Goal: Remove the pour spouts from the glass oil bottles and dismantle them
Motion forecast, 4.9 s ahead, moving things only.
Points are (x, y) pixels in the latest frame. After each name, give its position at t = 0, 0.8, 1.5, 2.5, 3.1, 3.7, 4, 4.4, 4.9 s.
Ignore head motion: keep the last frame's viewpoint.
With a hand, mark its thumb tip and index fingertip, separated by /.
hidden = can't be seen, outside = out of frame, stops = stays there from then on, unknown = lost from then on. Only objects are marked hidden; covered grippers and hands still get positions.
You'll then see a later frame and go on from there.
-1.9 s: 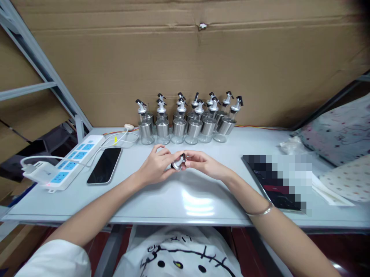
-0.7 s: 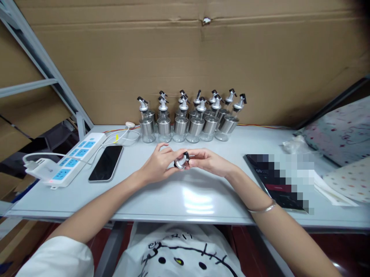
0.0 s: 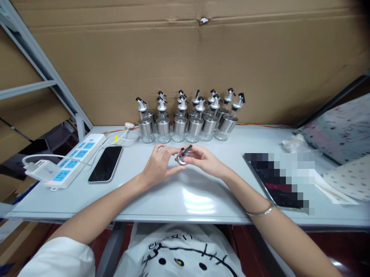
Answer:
silver pour spout with black lever: (182, 157) (191, 150) (186, 155) (188, 161) (187, 162) (186, 162) (189, 163) (189, 162) (199, 158)
left hand: (185, 169)/(181, 152) (176, 155)/(173, 160) (180, 159)/(180, 159) (181, 160)/(185, 160) (182, 161)/(182, 160) (182, 164)/(183, 163) (181, 164)/(185, 158) (181, 162)/(184, 156) (179, 158)/(186, 150)
right hand: (182, 160)/(179, 156) (184, 151)/(185, 152) (182, 156)/(189, 163) (178, 165)/(185, 164) (177, 165)/(185, 166) (187, 162)/(187, 167) (182, 155)/(185, 165) (182, 151)/(186, 165) (188, 149)/(197, 158)

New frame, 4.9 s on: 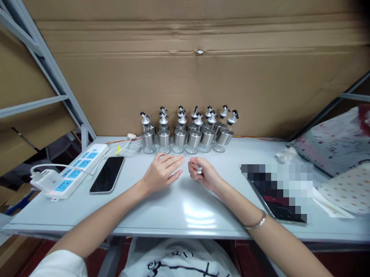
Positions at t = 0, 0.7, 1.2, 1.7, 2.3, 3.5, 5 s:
silver pour spout with black lever: (198, 169) (205, 166) (202, 163) (203, 163) (199, 144) (188, 155) (150, 112)
glass oil bottle with steel sleeve: (152, 129) (150, 128) (115, 98) (179, 161) (184, 173) (183, 176) (148, 129)
left hand: (180, 169)/(186, 161) (138, 107)/(150, 119) (118, 84)/(117, 80) (182, 149)/(191, 148) (188, 166)/(178, 138) (183, 169)/(184, 150) (152, 133)/(142, 119)
right hand: (188, 161)/(197, 169) (199, 156)/(204, 165) (197, 152)/(200, 162) (200, 152)/(205, 165) (208, 126)/(196, 136) (186, 143)/(178, 147) (239, 124)/(235, 126)

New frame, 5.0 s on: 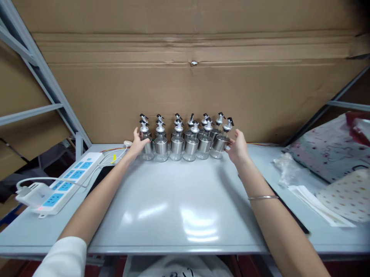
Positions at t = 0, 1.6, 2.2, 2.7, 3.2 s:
left hand: (149, 139)/(139, 126) (147, 138)/(145, 130) (160, 152)/(137, 133) (161, 152)/(138, 134) (159, 154)/(139, 137)
right hand: (235, 130)/(231, 132) (224, 133)/(220, 135) (208, 136)/(202, 138) (189, 151)/(185, 151) (193, 153)/(191, 154)

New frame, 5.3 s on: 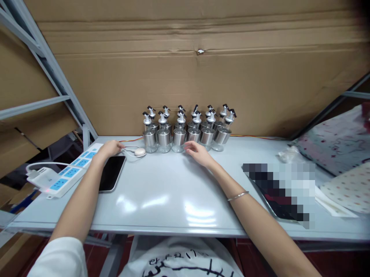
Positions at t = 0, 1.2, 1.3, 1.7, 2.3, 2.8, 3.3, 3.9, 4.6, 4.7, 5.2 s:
glass oil bottle with steel sleeve: (150, 140) (150, 140) (150, 140) (150, 140) (150, 140) (154, 149) (181, 163) (183, 171) stops
silver pour spout: (147, 120) (147, 120) (147, 120) (147, 120) (147, 120) (150, 128) (183, 144) (190, 148) (190, 149) (190, 148) (192, 144)
small black spout lever: (145, 114) (145, 114) (145, 114) (145, 114) (146, 114) (149, 121) (185, 136) (193, 141) (194, 142) (194, 142) (194, 136)
small round white device with cable: (139, 152) (136, 142) stops
left hand: (121, 150)/(125, 149) (137, 146)/(137, 142) (136, 146)/(134, 139) (139, 152)/(135, 121) (152, 139)/(148, 128) (157, 151)/(151, 136) (185, 172)/(179, 155) (190, 184)/(188, 162) (192, 184)/(191, 165) (192, 186)/(191, 164) (194, 187)/(188, 157)
right hand: (187, 150)/(184, 146) (187, 150)/(183, 147) (187, 150)/(183, 147) (188, 148)/(184, 146) (188, 148)/(183, 146) (189, 146)/(184, 144) (191, 140)/(185, 137) (184, 151)/(185, 140) (186, 152)/(184, 143) (187, 152)/(184, 143) (192, 146)/(186, 143)

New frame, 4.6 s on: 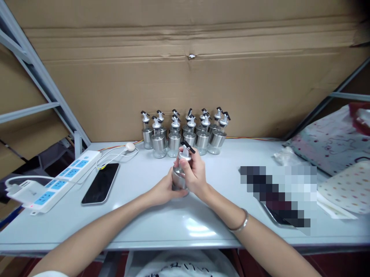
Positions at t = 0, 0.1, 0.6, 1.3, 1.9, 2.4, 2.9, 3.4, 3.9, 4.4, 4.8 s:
glass oil bottle with steel sleeve: (179, 178) (179, 178) (181, 180) (153, 152) (145, 146) stops
silver pour spout: (185, 154) (185, 153) (187, 149) (216, 138) (211, 138) (208, 139) (198, 138) (190, 149) (186, 161) (177, 162) (179, 168)
small black spout lever: (189, 147) (189, 147) (189, 140) (220, 135) (216, 134) (212, 134) (201, 133) (193, 142) (187, 153) (178, 155) (182, 160)
left hand: (188, 192)/(187, 171) (189, 193)/(187, 169) (190, 194)/(184, 162) (163, 161)/(154, 153) (152, 151)/(142, 147) (150, 151)/(139, 140) (149, 152)/(134, 140) (170, 167)/(167, 148) (180, 170)/(182, 164) (180, 170)/(178, 171) (187, 173)/(182, 175)
right hand: (181, 159)/(178, 149) (181, 158)/(178, 149) (186, 152)/(180, 149) (219, 132)/(209, 138) (215, 132)/(207, 138) (212, 132)/(204, 138) (197, 136)/(191, 137) (180, 154)/(193, 158) (189, 165)/(182, 163) (178, 161)/(183, 166) (178, 165)/(176, 159)

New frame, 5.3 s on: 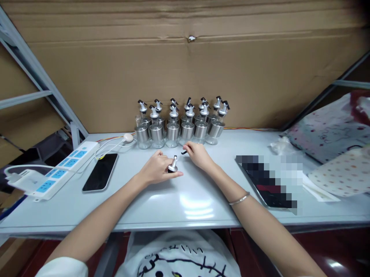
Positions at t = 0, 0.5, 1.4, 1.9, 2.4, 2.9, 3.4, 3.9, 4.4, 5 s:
silver pour spout: (173, 165) (169, 165) (172, 165) (174, 165) (176, 166) (172, 161) (170, 159) (171, 162) (172, 161) (172, 164)
left hand: (183, 174)/(169, 172) (179, 170)/(165, 171) (181, 172)/(168, 171) (182, 173)/(170, 172) (181, 173)/(172, 173) (175, 164)/(171, 165) (171, 161)/(171, 156) (171, 165)/(170, 162) (174, 162)/(176, 162) (174, 164)/(177, 163)
right hand: (185, 147)/(183, 151) (186, 152)/(183, 153) (180, 153)/(178, 156) (177, 155)/(179, 160) (175, 155)/(183, 163) (176, 152)/(180, 159) (175, 160)/(173, 161) (176, 163)/(174, 163) (176, 163)/(177, 164) (178, 162)/(176, 166)

